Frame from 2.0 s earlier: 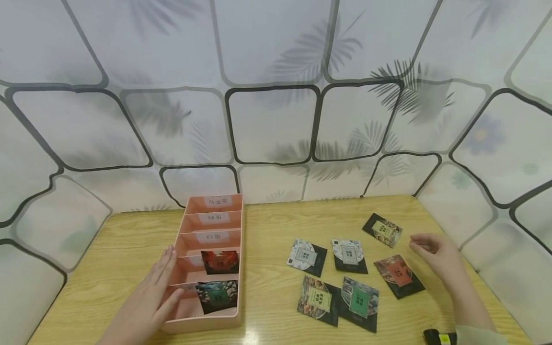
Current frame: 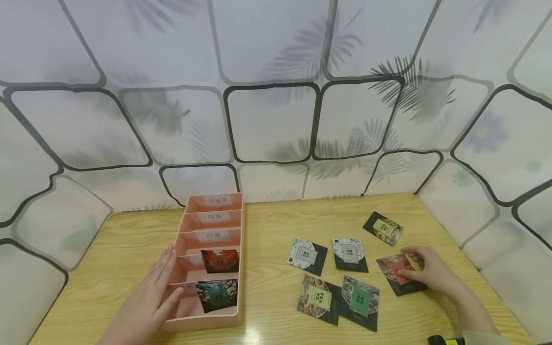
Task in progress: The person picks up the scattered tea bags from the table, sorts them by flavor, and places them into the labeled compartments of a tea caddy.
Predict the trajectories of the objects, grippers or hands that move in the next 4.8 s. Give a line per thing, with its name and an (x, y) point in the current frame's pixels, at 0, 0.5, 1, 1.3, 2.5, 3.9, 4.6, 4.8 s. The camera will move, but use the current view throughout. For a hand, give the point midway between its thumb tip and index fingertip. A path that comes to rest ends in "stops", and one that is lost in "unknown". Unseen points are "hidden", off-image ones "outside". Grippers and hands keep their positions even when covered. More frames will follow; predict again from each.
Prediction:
red and black tea bag: (401, 274) (403, 275) (403, 275) (404, 274) (394, 257) (323, 224) (285, 226) (276, 228)
right hand: (399, 260) (401, 261) (401, 260) (399, 259) (390, 241) (325, 208) (290, 212) (281, 213)

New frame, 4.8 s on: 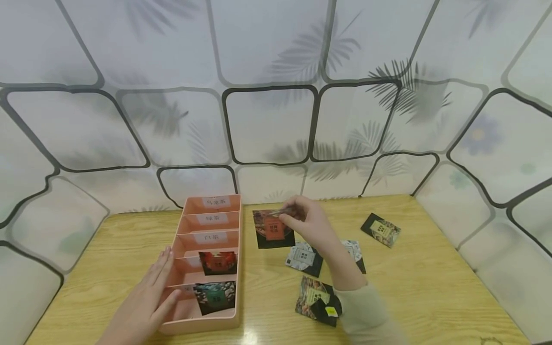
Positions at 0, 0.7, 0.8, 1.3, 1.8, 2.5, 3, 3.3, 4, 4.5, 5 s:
red and black tea bag: (274, 229) (241, 240) (238, 242) (220, 251) (214, 261) (218, 263) stops
right hand: (279, 215) (247, 226) (244, 227) (228, 236) (221, 248) (224, 254) (225, 257) (225, 257) (226, 250) (238, 234) (259, 221)

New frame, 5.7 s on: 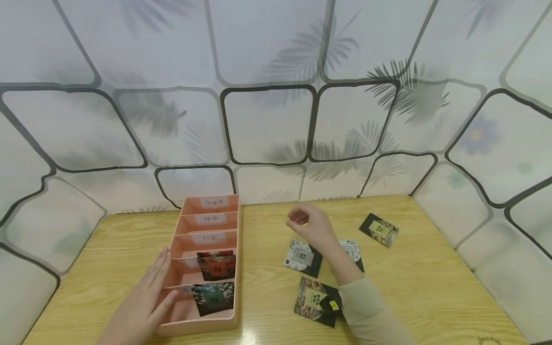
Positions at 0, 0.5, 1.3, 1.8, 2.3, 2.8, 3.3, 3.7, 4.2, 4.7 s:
white and black tea bag: (304, 259) (304, 259) (304, 259) (304, 259) (303, 258) (303, 257) (303, 257) (302, 256) (296, 247) (284, 230)
right hand: (287, 220) (300, 225) (303, 236) (302, 240) (299, 245) (299, 250) (300, 246) (301, 240) (296, 231) (288, 216)

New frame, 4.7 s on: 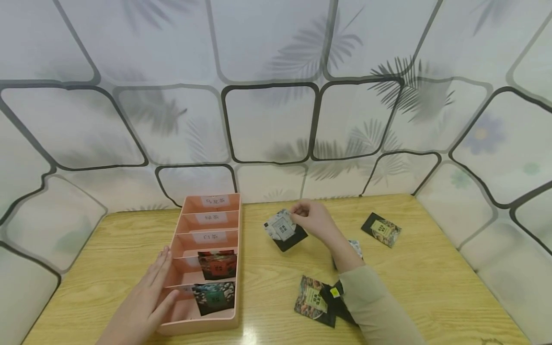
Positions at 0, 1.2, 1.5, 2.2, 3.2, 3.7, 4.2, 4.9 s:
white and black tea bag: (285, 230) (236, 214) (225, 218) (217, 227) (219, 238) (219, 240) stops
right hand: (290, 215) (248, 201) (239, 206) (231, 217) (230, 230) (229, 231) (230, 230) (233, 223)

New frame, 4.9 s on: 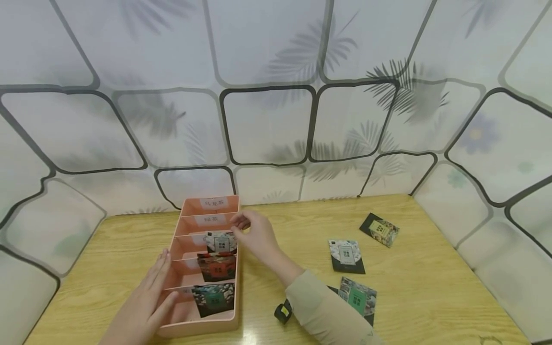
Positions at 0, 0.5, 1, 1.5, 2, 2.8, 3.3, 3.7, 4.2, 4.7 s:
white and black tea bag: (347, 256) (347, 256) (347, 256) (347, 256) (347, 256) (347, 256) (347, 256) (345, 254) (344, 253) (332, 250)
right hand: (232, 224) (246, 215) (269, 206) (299, 201) (324, 207) (340, 227) (339, 236) (338, 245) (339, 247) (330, 236)

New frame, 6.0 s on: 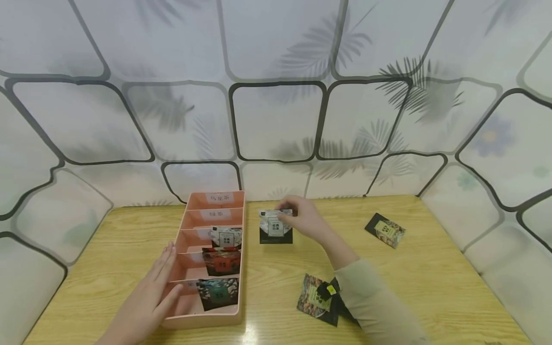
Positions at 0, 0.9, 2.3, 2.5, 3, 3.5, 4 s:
white and black tea bag: (276, 226) (238, 222) (221, 240) stops
right hand: (277, 213) (241, 209) (223, 231) (224, 232) (226, 231) (227, 230) (229, 225)

